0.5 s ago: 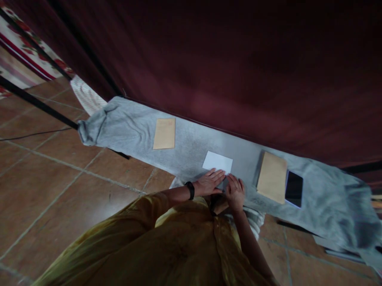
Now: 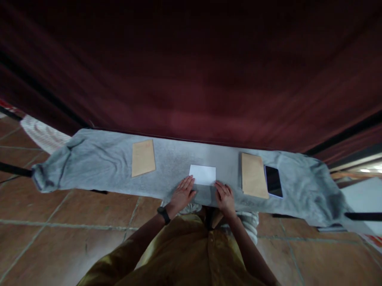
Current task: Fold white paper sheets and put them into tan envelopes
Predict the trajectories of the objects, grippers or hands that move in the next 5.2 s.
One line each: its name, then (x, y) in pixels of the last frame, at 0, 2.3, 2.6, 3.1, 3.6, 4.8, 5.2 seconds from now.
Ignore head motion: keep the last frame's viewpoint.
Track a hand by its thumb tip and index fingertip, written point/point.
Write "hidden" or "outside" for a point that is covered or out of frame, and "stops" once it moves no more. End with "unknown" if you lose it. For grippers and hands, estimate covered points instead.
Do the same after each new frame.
white paper sheet: (202, 175) (211, 178) stops
right hand: (218, 192)/(213, 184) (230, 191)/(233, 180) (212, 183)/(211, 174) (211, 184)/(209, 172) (213, 180)/(216, 171) (214, 178)/(214, 168) (212, 177)/(215, 168)

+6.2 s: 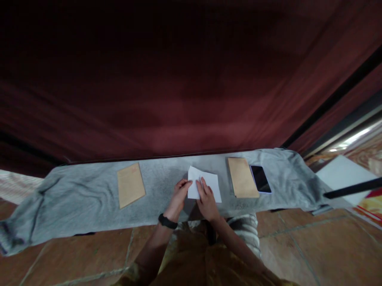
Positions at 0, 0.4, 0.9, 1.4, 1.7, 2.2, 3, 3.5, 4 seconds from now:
white paper sheet: (204, 185) (206, 182) (199, 191) stops
left hand: (191, 181)/(192, 182) (194, 187)/(191, 180) (185, 193)/(186, 181) (203, 194)/(202, 185) (201, 188)/(200, 179) (202, 203)/(202, 192) (202, 190)/(201, 180) (202, 208)/(205, 196) (204, 220)/(206, 205)
right hand: (196, 197)/(196, 182) (217, 182)/(212, 175) (213, 200)/(211, 188) (202, 211)/(199, 201) (204, 211)/(198, 201) (209, 210)/(201, 203) (208, 211)/(201, 206) (209, 206)/(203, 201) (198, 190)/(195, 183)

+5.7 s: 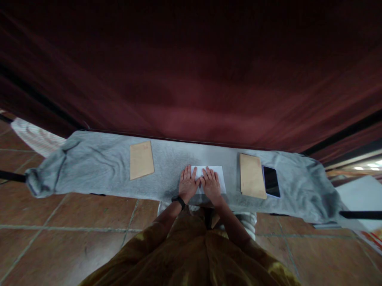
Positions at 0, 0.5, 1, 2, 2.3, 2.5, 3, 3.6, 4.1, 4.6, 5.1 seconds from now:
left hand: (199, 179)/(195, 168) (200, 178)/(195, 168) (203, 185)/(200, 173) (203, 186)/(203, 175) (203, 186)/(200, 174) (197, 182)/(192, 172) (212, 189)/(211, 178) (207, 180)/(208, 170) (208, 178)/(209, 169) (207, 197)/(209, 185) (208, 178)/(208, 168)
right hand: (202, 179)/(202, 170) (212, 179)/(215, 170) (212, 179)/(215, 170) (209, 182)/(207, 174) (212, 185)/(213, 175) (213, 187)/(216, 177) (214, 189)/(217, 178) (207, 198)/(205, 190) (208, 201)/(203, 192) stops

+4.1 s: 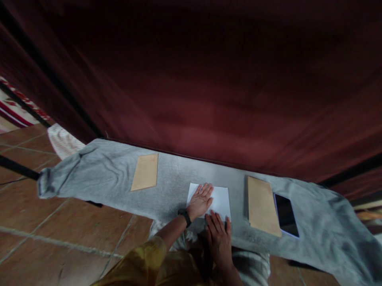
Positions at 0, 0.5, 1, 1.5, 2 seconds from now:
left hand: (212, 200)/(213, 190) (210, 223)/(213, 209) (212, 200)/(213, 189) (208, 218)/(213, 206) (209, 227)/(214, 215)
right hand: (210, 229)/(206, 216) (208, 229)/(206, 220) (210, 230)/(206, 218) (214, 238)/(207, 222) (228, 230)/(219, 219)

